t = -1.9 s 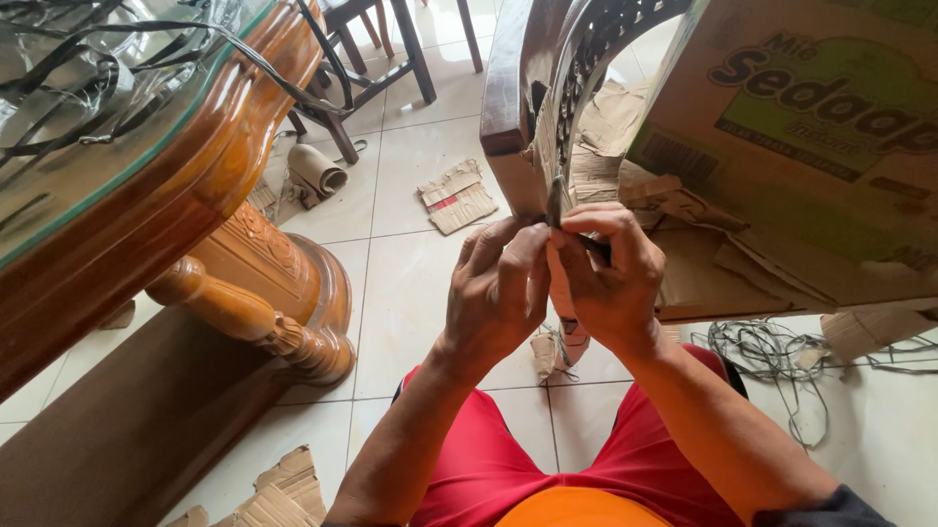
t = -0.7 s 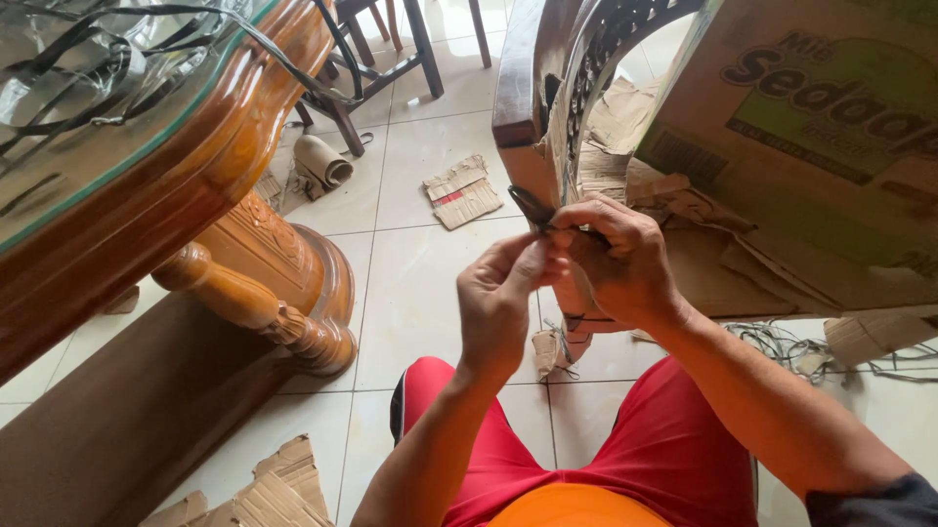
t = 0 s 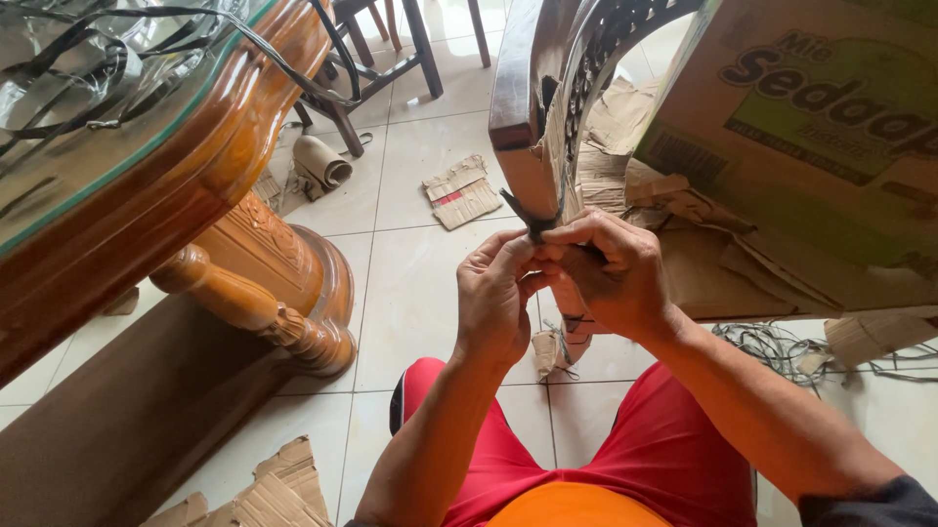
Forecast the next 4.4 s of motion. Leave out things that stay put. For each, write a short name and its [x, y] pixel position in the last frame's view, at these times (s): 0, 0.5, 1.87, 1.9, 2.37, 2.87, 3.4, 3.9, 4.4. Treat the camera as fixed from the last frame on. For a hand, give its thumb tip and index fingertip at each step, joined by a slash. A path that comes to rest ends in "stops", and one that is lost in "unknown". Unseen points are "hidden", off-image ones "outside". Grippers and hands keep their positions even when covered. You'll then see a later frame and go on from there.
short gray plastic string: hidden hidden hidden hidden hidden outside outside outside [812, 505]
left hand: [531, 239]/[542, 235] [512, 229]/[520, 225] [568, 268]/[560, 284] [567, 268]/[559, 284] [572, 279]/[561, 273] [562, 287]/[556, 276] [414, 286]/[416, 290] unknown
right hand: [547, 243]/[546, 243] [600, 240]/[604, 232] [601, 302]/[609, 284] [603, 302]/[609, 288] [620, 320]/[621, 300] [764, 383]/[759, 366] [760, 517]/[783, 509] outside outside

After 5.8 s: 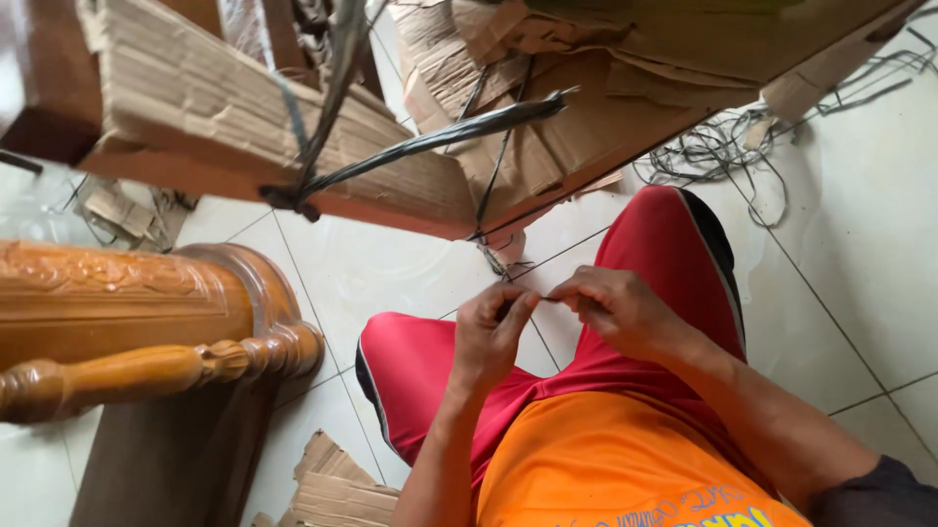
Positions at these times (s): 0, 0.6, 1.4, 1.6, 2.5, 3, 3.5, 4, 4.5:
short gray plastic string: [542, 297] [504, 278] [481, 291] [491, 294] [498, 288] [499, 290] [497, 288] [486, 287] [418, 350]
left hand: [537, 294]/[535, 301] [497, 279]/[499, 275] [485, 289]/[490, 292] [484, 288]/[490, 293] [510, 300]/[506, 301] [504, 299]/[501, 299] [501, 288]/[505, 286] [486, 313]/[472, 298] [401, 413]/[360, 416]
right hand: [570, 301]/[555, 300] [525, 290]/[510, 256] [505, 307]/[487, 278] [508, 297]/[503, 290] [507, 270]/[506, 278] [503, 286]/[499, 290] [514, 291]/[502, 284] [500, 281]/[494, 267] [481, 266]/[467, 249]

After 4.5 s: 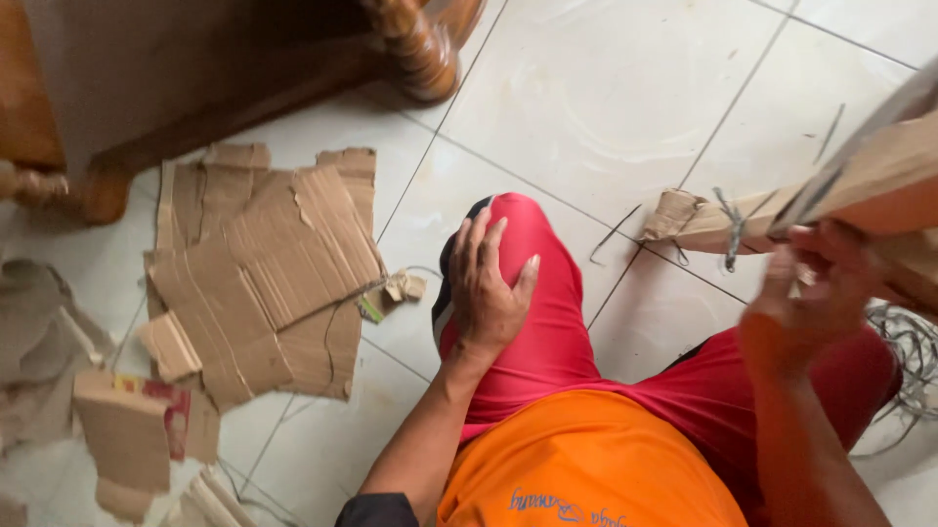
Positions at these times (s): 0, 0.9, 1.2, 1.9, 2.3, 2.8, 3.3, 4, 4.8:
left hand: [532, 259]/[501, 219] [538, 238]/[507, 196] [572, 230]/[554, 182] [566, 476]/[547, 434] [64, 220]/[126, 265] outside unknown
right hand: [781, 260]/[804, 235] [788, 248]/[791, 231] [784, 244]/[809, 219] [751, 512]/[737, 487] outside [547, 416]/[552, 383] unknown

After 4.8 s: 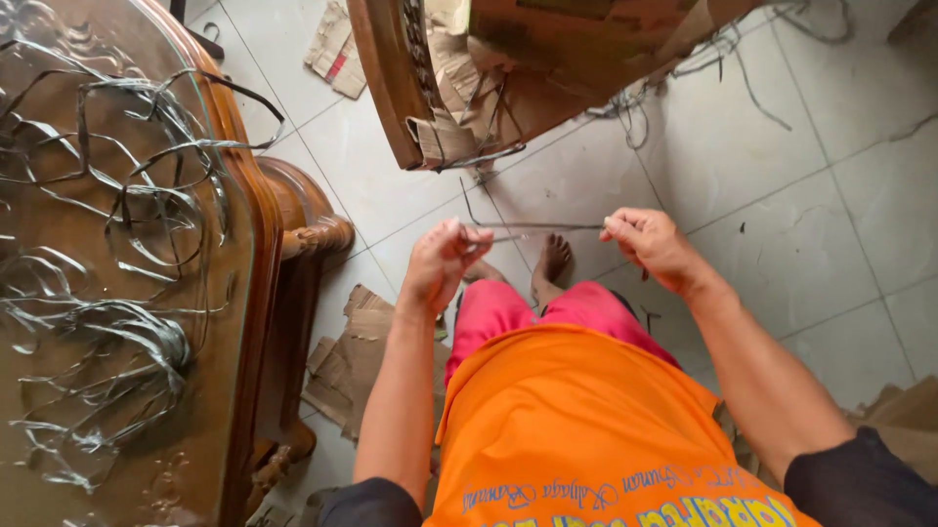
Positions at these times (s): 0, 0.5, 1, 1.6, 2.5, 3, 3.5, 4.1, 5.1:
long gray plastic string: [539, 225] [499, 201] [490, 219] [512, 199] [523, 196] [473, 260] [463, 248] [548, 118] [434, 128]
left hand: [456, 226]/[461, 240] [408, 182]/[415, 197] [409, 175]/[406, 190] [427, 198]/[432, 206] [386, 184]/[391, 188] [428, 206]/[424, 227] [420, 211]/[422, 227] [434, 246]/[438, 248] [434, 145]/[425, 134]
right hand: [606, 222]/[606, 241] [579, 207]/[574, 225] [561, 220]/[561, 237] [583, 198]/[581, 212] [613, 205]/[607, 212] [577, 252]/[575, 226] [489, 258]/[483, 266] [562, 140]/[556, 143] [449, 126]/[449, 130]

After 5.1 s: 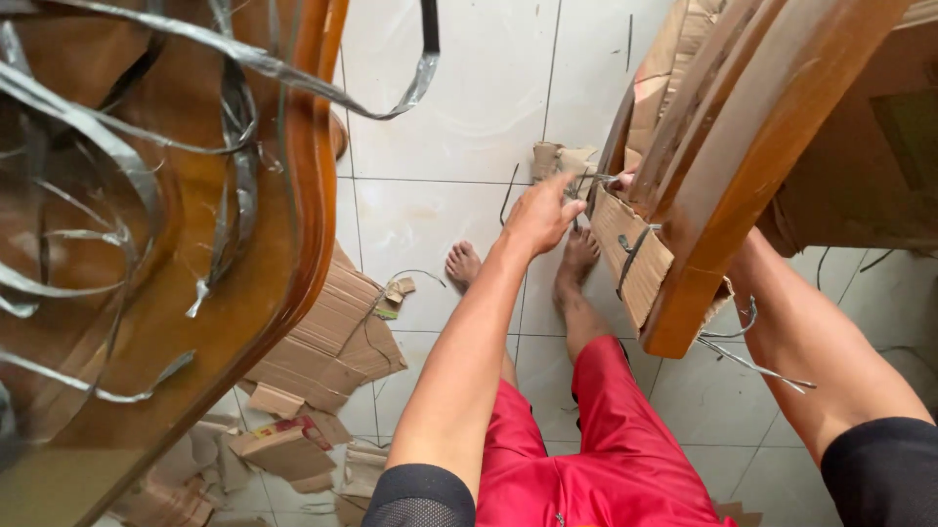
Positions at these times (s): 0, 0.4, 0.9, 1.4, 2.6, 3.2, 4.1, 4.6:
long gray plastic string: [595, 177] [567, 226] [624, 232] [575, 259] [569, 270] [567, 263] [556, 278] [559, 275]
left hand: [580, 202]/[573, 170] [543, 245]/[544, 246] [552, 275]/[556, 274] [574, 273]/[577, 280] [568, 284]/[574, 285] [566, 278]/[574, 277] [556, 288]/[557, 275] [552, 284]/[552, 274]
right hand: [606, 175]/[601, 180] [629, 189]/[623, 191] [635, 257]/[624, 260] [559, 295]/[551, 307] [635, 188]/[631, 176] [641, 205]/[643, 213] [572, 286]/[562, 281] [564, 281]/[556, 276]

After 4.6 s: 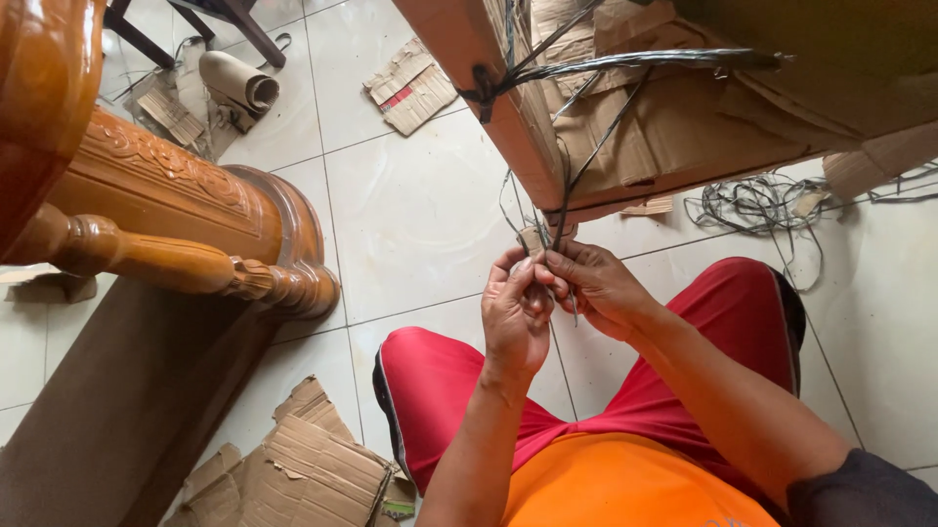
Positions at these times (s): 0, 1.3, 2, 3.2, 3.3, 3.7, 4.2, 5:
long gray plastic string: [533, 246] [575, 226] [578, 237] [564, 230] [563, 232] [563, 234] [556, 238] [587, 182]
left hand: [527, 260]/[523, 249] [537, 241]/[551, 240] [528, 245]/[534, 247] [565, 241]/[574, 253] [564, 242]/[572, 255] [561, 247]/[570, 259] [552, 251]/[562, 261] [518, 236]/[525, 244]
right hand: [543, 251]/[536, 257] [576, 257]/[572, 277] [576, 269]/[572, 284] [616, 265]/[604, 264] [611, 266]/[598, 263] [601, 263]/[594, 262] [622, 256]/[620, 253] [614, 226]/[613, 223]

